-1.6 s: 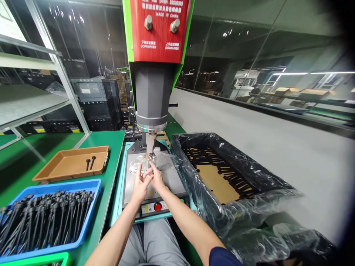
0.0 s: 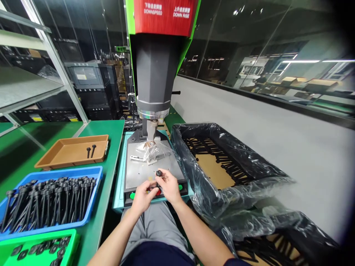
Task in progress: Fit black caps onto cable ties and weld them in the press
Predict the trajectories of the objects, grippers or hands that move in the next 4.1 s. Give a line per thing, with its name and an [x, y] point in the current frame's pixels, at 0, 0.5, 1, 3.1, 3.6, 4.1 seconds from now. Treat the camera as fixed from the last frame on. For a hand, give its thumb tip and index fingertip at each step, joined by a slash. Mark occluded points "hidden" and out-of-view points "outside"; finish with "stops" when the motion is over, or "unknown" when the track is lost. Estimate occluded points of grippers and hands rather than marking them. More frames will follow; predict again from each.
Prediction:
black cable tie with cap: [156, 180] [148, 186] [139, 193] hidden hidden hidden
left hand: [157, 189]/[158, 183] [150, 191]/[152, 190] [142, 204]/[145, 204] unknown
right hand: [157, 177]/[157, 170] [150, 187]/[150, 178] [137, 195]/[140, 179] unknown

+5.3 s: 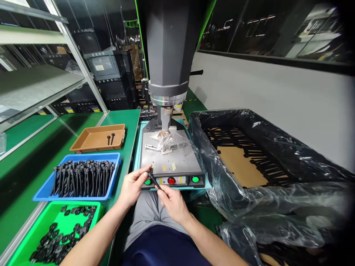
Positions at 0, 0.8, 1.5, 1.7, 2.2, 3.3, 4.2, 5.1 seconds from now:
clear plastic film: [169, 141] [169, 141] [169, 141] [169, 141] [168, 139] [160, 140] [163, 141] [164, 141]
black cable tie: [155, 182] [159, 182] [173, 170] [171, 160] [162, 152] [164, 143] stops
small black cap: [150, 171] [155, 171] [173, 159] [170, 149] hidden hidden hidden hidden
left hand: [147, 174]/[150, 167] [154, 177]/[154, 169] [166, 167]/[162, 155] [164, 156]/[156, 145] [166, 156]/[161, 144] [164, 154]/[158, 141] [159, 153]/[153, 142] [164, 154]/[159, 143]
right hand: [159, 191]/[155, 194] [160, 189]/[155, 187] [171, 159]/[171, 158] [169, 150]/[169, 148] [162, 151]/[161, 148] [165, 133]/[165, 130] [176, 136]/[176, 133] [193, 132]/[187, 134]

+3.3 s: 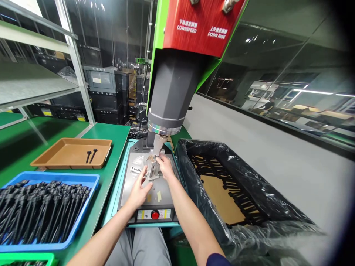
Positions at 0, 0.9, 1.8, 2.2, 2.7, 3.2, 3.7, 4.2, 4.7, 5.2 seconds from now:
left hand: [153, 182]/[147, 166] [147, 180]/[142, 166] [152, 182]/[148, 167] [149, 193]/[145, 177] [148, 191]/[143, 175] [148, 192]/[144, 176] [149, 193]/[145, 177] [129, 204]/[123, 193] [125, 211]/[119, 198] [125, 212]/[120, 197]
right hand: [156, 157]/[155, 155] [165, 162]/[165, 158] [182, 160]/[176, 161] [176, 168]/[178, 169] [175, 167]/[177, 167] [175, 167]/[176, 169] [175, 168]/[176, 170] [183, 186]/[184, 186] [183, 209]/[188, 198] [184, 211]/[189, 200]

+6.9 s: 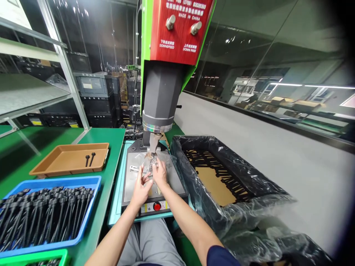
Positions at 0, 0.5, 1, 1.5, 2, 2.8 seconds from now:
black cable tie: hidden [151, 164] [157, 175] [161, 194] [150, 200] [130, 202]
small black cap: hidden hidden [162, 164] [164, 184] [152, 195] [132, 195]
left hand: [152, 180]/[141, 165] [152, 176]/[142, 162] [152, 181]/[142, 167] [155, 201]/[155, 191] [152, 203]/[154, 199] [134, 215]/[136, 209]
right hand: [154, 165]/[156, 158] [153, 154]/[152, 152] [161, 164]/[160, 162] [164, 186]/[163, 183] [149, 203]/[151, 191] [129, 207]/[130, 198]

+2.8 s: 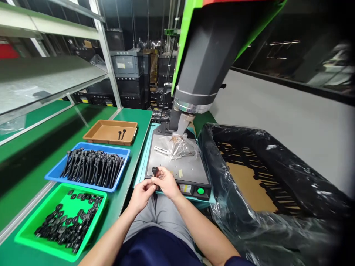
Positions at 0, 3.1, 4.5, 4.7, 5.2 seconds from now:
black cable tie: hidden hidden [185, 189] [186, 191] [189, 170]
small black cap: hidden hidden [182, 175] [182, 173] [188, 157]
left hand: [156, 186]/[157, 182] [150, 173]/[147, 172] [183, 180]/[184, 175] [182, 177]/[184, 173] [167, 159]/[164, 156]

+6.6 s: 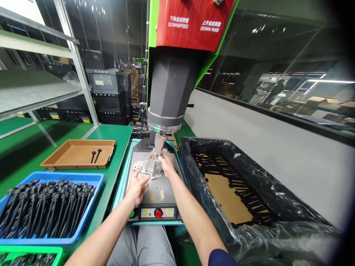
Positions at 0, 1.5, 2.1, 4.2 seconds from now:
clear plastic film: [151, 166] [157, 166] [160, 165] [155, 165]
left hand: [150, 176]/[143, 168] [155, 180]/[144, 169] [146, 165]/[145, 167] [130, 210]/[123, 200]

